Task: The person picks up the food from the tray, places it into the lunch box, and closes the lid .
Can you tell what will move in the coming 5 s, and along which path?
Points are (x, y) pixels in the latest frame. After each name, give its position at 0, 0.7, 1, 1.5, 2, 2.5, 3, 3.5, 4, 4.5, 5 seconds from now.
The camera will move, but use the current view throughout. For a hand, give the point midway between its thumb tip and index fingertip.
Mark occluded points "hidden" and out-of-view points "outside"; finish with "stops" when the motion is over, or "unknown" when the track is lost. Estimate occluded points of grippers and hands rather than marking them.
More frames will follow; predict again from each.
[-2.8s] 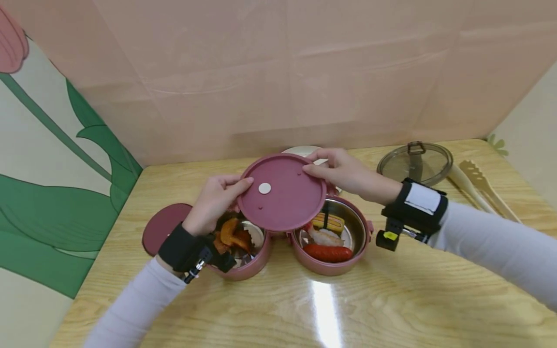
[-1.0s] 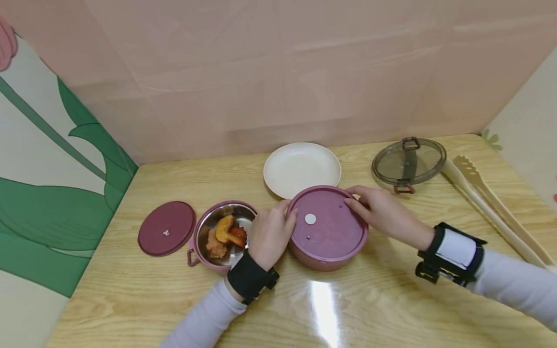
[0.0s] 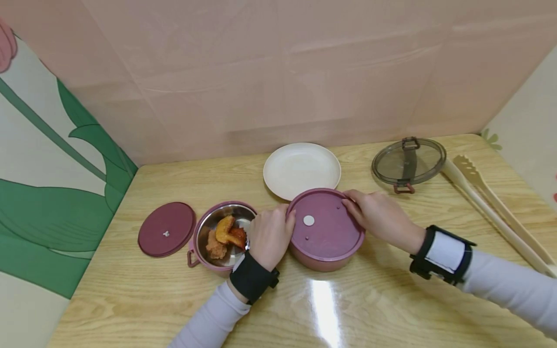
purple round lid with white valve: (326, 224) (325, 225) (325, 225) (326, 226) (326, 226) (325, 225) (325, 226) (324, 225) (324, 225) (324, 238) (322, 252)
purple lunch box bowl with sausage and sushi: (326, 248) (326, 248) (326, 248) (326, 248) (326, 248) (326, 248) (326, 248) (326, 248) (324, 249) (324, 261) (322, 275)
left hand: (307, 210) (305, 212) (305, 212) (307, 209) (307, 208) (304, 218) (303, 220) (306, 217) (304, 219) (302, 229) (299, 242)
right hand: (357, 199) (356, 203) (357, 204) (344, 197) (341, 196) (356, 203) (365, 208) (363, 215) (364, 215) (363, 224) (364, 235)

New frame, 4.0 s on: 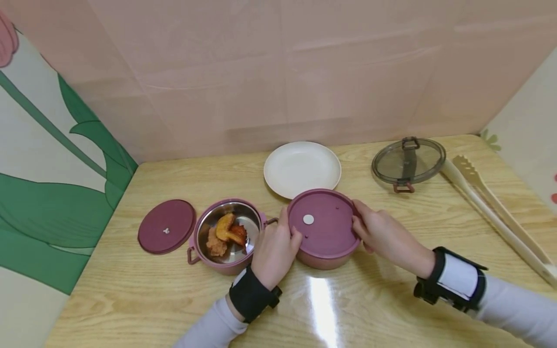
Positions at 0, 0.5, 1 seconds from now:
purple round lid with white valve: (324, 223) (324, 236) (322, 250)
purple lunch box bowl with sausage and sushi: (324, 246) (324, 259) (322, 273)
left hand: (305, 217) (302, 227) (299, 240)
right hand: (364, 214) (363, 222) (364, 234)

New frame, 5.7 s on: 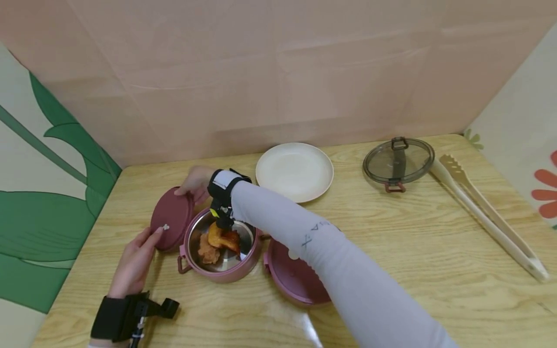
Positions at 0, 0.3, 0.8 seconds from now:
purple round lid with white valve: (172, 218) (167, 219) (153, 211)
left hand: (167, 226) (165, 225) (149, 220)
right hand: (192, 196) (184, 200) (174, 196)

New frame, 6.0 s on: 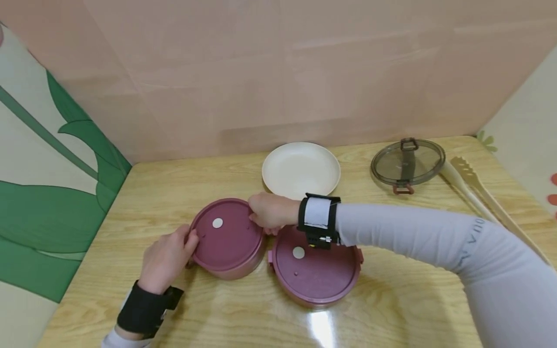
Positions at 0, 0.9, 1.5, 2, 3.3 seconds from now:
left hand: (208, 238) (206, 239) (210, 260) (217, 265) (218, 220)
right hand: (268, 222) (266, 223) (270, 224) (270, 231) (256, 209)

